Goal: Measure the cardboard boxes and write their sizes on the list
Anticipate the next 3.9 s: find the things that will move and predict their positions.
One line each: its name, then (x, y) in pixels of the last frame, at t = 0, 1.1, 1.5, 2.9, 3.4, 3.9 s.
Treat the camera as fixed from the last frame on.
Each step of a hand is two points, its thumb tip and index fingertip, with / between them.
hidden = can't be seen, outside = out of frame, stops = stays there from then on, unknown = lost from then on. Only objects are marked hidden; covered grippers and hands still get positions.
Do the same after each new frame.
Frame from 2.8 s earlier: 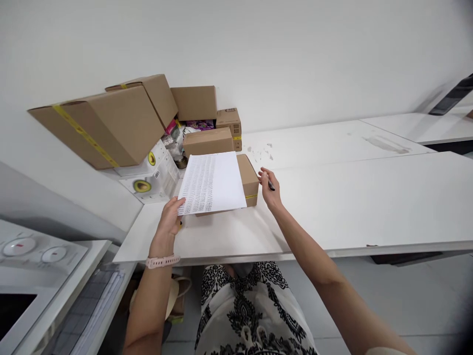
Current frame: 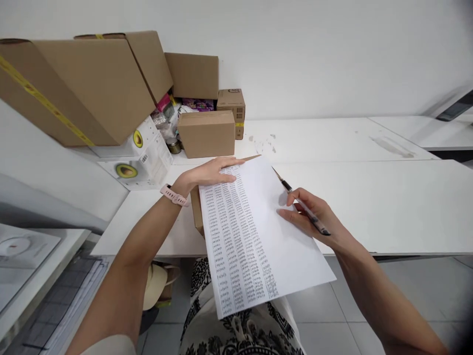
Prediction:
black and clear pen: (302, 203) (271, 144) (268, 142) stops
left hand: (235, 178)/(243, 163) (228, 171)/(239, 169) (225, 170)/(237, 170) (230, 173)/(238, 172) stops
right hand: (284, 208)/(292, 207) (238, 153)/(248, 157) (242, 159)/(251, 160) stops

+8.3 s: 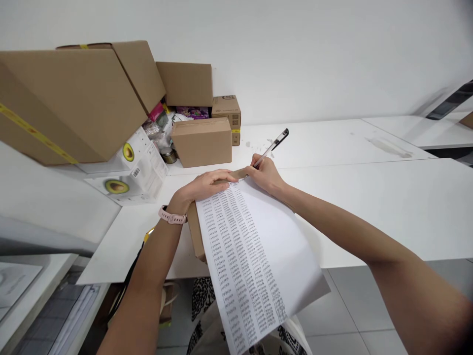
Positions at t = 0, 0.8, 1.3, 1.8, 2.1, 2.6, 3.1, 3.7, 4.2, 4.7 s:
printed paper list: (256, 258) (267, 276) (384, 237) (340, 245) (316, 268) stops
black and clear pen: (268, 150) (336, 262) (435, 256) (351, 228) (310, 228) (349, 267) stops
yellow tape measure: (148, 236) (148, 236) (148, 236) (160, 237) (157, 235) (220, 294) (232, 296) (176, 236) (161, 240) (162, 243)
left hand: (229, 186)/(237, 183) (232, 188)/(240, 179) (180, 219)/(176, 193) (168, 242)/(160, 225) (165, 237)/(158, 225) (231, 305)/(203, 246) (237, 308)/(226, 244) (177, 228)/(184, 225) (160, 229)/(164, 234) (166, 240)/(177, 229)
right hand: (247, 171)/(254, 170) (292, 235)/(310, 242) (373, 224)/(406, 233) (336, 218)/(346, 221) (316, 218)/(305, 210) (272, 264)/(263, 252) (250, 269)/(256, 259) (294, 169)/(301, 176) (269, 183)/(270, 188) (268, 185)/(270, 190)

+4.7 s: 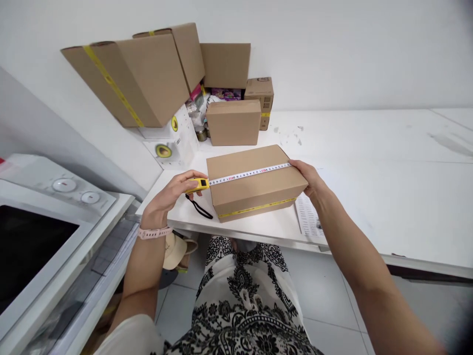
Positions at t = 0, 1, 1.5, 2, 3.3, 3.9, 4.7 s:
yellow tape measure: (198, 183) (197, 183) (198, 182) (198, 182) (298, 229) (294, 228) (233, 249)
left hand: (201, 183)/(207, 180) (201, 179)/(208, 180) (202, 178)/(208, 179) (203, 179)/(208, 180) (309, 214)/(294, 207) (304, 213)/(277, 195) (245, 259)/(245, 234)
right hand: (288, 161)/(289, 166) (289, 161)/(289, 166) (289, 161)/(289, 166) (287, 161)/(293, 169) (258, 147)/(256, 147) (250, 154)/(253, 148) (323, 182)/(320, 179)

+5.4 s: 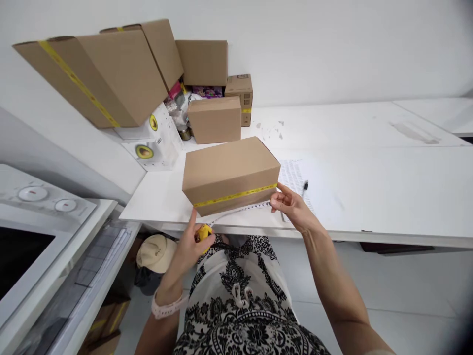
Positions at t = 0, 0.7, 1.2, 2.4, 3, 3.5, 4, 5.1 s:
yellow tape measure: (205, 237) (218, 194) (228, 164) (243, 181) (244, 180) (241, 173) (227, 193) (182, 193)
cardboard box with yellow tape: (231, 176) (229, 157) stops
left hand: (216, 233)/(194, 207) (224, 175)/(230, 176) (230, 148)/(232, 155) (242, 161)/(244, 164) (244, 158)/(245, 163) (241, 157)/(240, 162) (235, 199)/(219, 169) (195, 195)/(190, 187)
right hand: (269, 199)/(270, 177) (232, 116)/(236, 111) (221, 116)/(225, 111) (227, 129)/(229, 131) (227, 129)/(229, 131) (227, 129)/(229, 131) (248, 158)/(249, 153) (313, 189)/(306, 185)

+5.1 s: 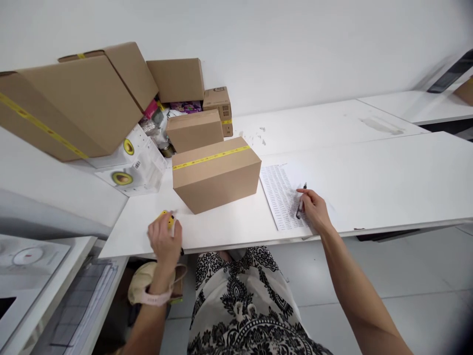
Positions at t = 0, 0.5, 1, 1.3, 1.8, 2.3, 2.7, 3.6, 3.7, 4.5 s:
printed paper list: (291, 195) (294, 193) (304, 193) (269, 185) (227, 197) (234, 197) (236, 201) (237, 206) stops
black and clear pen: (302, 201) (302, 204) (321, 206) (421, 170) (229, 134) (239, 130) (241, 119) (232, 116) stops
left hand: (183, 219)/(177, 210) (282, 203)/(281, 204) (289, 198)/(290, 193) (248, 198)/(242, 182) (206, 205)/(197, 187) (175, 160)/(180, 155) (217, 152)/(214, 146) stops
right hand: (303, 195)/(295, 191) (306, 199)/(299, 195) (328, 199)/(326, 188) (387, 169)/(436, 146) (201, 128)/(209, 138) (208, 129)/(217, 137) (212, 136)/(222, 134) (217, 142)/(222, 141) stops

